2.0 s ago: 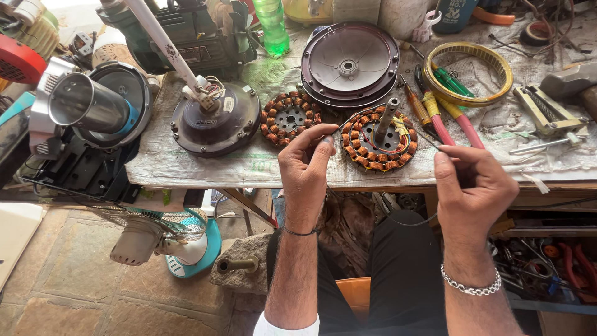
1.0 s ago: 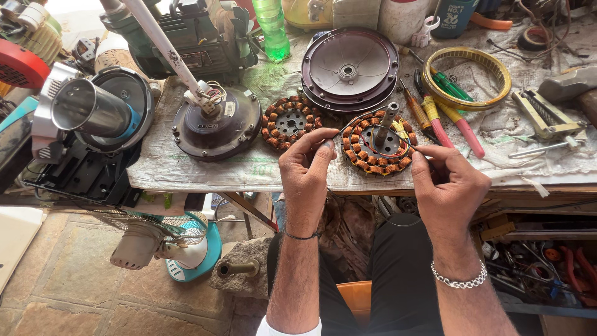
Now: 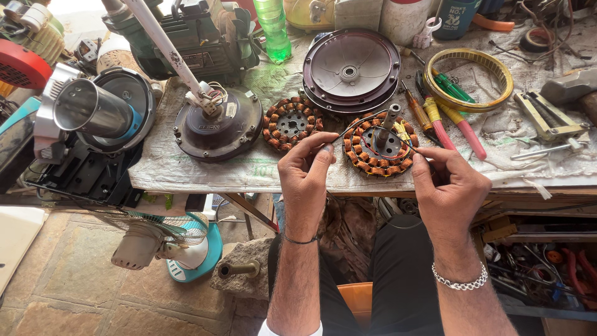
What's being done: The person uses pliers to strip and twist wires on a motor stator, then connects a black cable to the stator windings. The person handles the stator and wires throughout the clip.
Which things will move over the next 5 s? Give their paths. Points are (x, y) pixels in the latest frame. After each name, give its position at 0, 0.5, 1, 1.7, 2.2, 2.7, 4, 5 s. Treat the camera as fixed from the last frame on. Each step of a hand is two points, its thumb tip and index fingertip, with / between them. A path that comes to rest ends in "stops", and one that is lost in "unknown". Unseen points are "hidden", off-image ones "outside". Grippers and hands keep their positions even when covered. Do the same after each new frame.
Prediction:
thin black wire lead: (342, 133) (343, 135) (344, 135) (343, 134) (341, 133) (342, 134) (320, 140) (323, 138)
thin black wire lead: (409, 144) (409, 145) (411, 147) (406, 145) (404, 147) (405, 147) (413, 151) (433, 141)
left hand: (329, 148)/(334, 137) (328, 150)/(334, 138) (329, 149)/(334, 137) (328, 148)/(334, 137) (328, 149)/(333, 136) (328, 149)/(333, 137) (302, 160)/(303, 150) (305, 159)/(308, 149)
right hand: (418, 154)/(421, 151) (419, 154)/(421, 151) (423, 158)/(424, 154) (419, 157)/(421, 156) (418, 159)/(420, 156) (419, 160)/(421, 157) (423, 161)/(426, 162) (445, 157)/(447, 160)

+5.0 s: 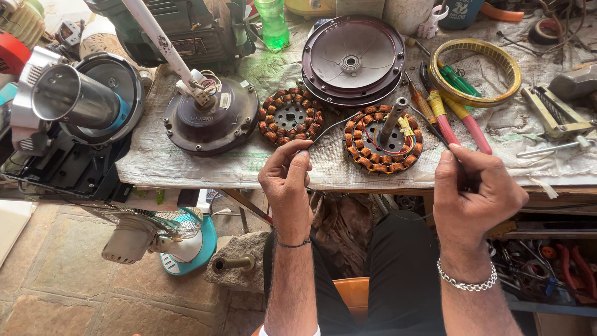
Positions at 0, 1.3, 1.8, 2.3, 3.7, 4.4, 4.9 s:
thin black wire lead: (324, 132) (321, 132) (318, 133) (324, 138) (331, 148) (332, 150) (326, 143)
thin black wire lead: (437, 135) (434, 139) (434, 138) (435, 139) (435, 140) (429, 143) (428, 145)
left hand: (305, 153)/(307, 143) (304, 152)/(305, 142) (300, 153)/(302, 143) (304, 158)/(307, 148) (310, 165)/(313, 155) (310, 167)/(314, 157) (306, 161)/(309, 151)
right hand: (450, 152)/(452, 156) (446, 152)/(448, 157) (445, 152)/(448, 157) (444, 153)/(448, 157) (447, 153)/(448, 157) (439, 154)/(439, 158) (439, 154)/(440, 157)

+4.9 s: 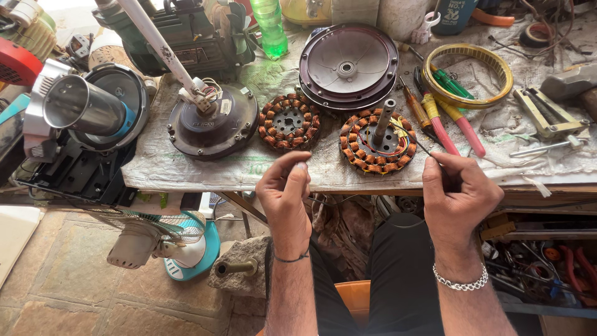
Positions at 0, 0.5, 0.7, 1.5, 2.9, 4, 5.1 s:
thin black wire lead: (322, 147) (342, 145) stops
left hand: (302, 165)/(305, 155) (326, 159)/(330, 150) (329, 159)/(332, 149) (326, 160)/(330, 150) stops

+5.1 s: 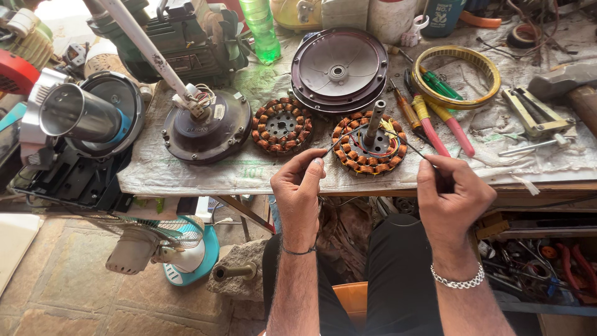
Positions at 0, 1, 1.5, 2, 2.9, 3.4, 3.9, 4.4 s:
thin black wire lead: (337, 144) (314, 135) stops
thin black wire lead: (415, 151) (435, 140) (430, 136) (425, 136) (431, 134) (410, 158) (393, 160) (392, 161)
left hand: (318, 159)/(322, 150) (300, 157)/(300, 148) stops
right hand: (427, 158)/(428, 160) (450, 153)/(449, 155) (444, 145)/(444, 146) (442, 143)/(442, 145) (446, 142)/(445, 143) (426, 159)/(427, 153) (412, 161)/(414, 156) (413, 162)/(414, 156)

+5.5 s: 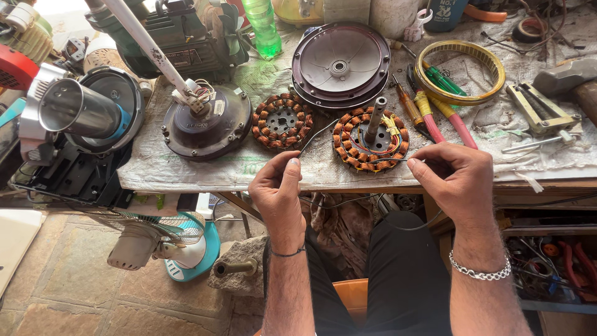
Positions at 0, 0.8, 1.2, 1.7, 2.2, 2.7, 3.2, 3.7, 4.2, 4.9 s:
thin black wire lead: (311, 139) (315, 148) (315, 146) (316, 147) (316, 147) (310, 143) (321, 142) (324, 139) stops
thin black wire lead: (394, 160) (392, 159) (392, 159) (392, 160) (392, 159) (394, 160) (392, 161) (406, 158) stops
left hand: (296, 160)/(295, 152) (298, 166)/(297, 157) (296, 166)/(295, 156) (298, 165)/(296, 156) (298, 166)/(297, 156) (292, 163)/(292, 155) (306, 158)/(306, 149) stops
right hand: (413, 161)/(416, 155) (412, 160)/(415, 154) (412, 161)/(415, 155) (412, 162)/(414, 156) (412, 161)/(415, 156) (413, 162)/(416, 157) (413, 162)/(415, 157) (425, 158)/(427, 154) stops

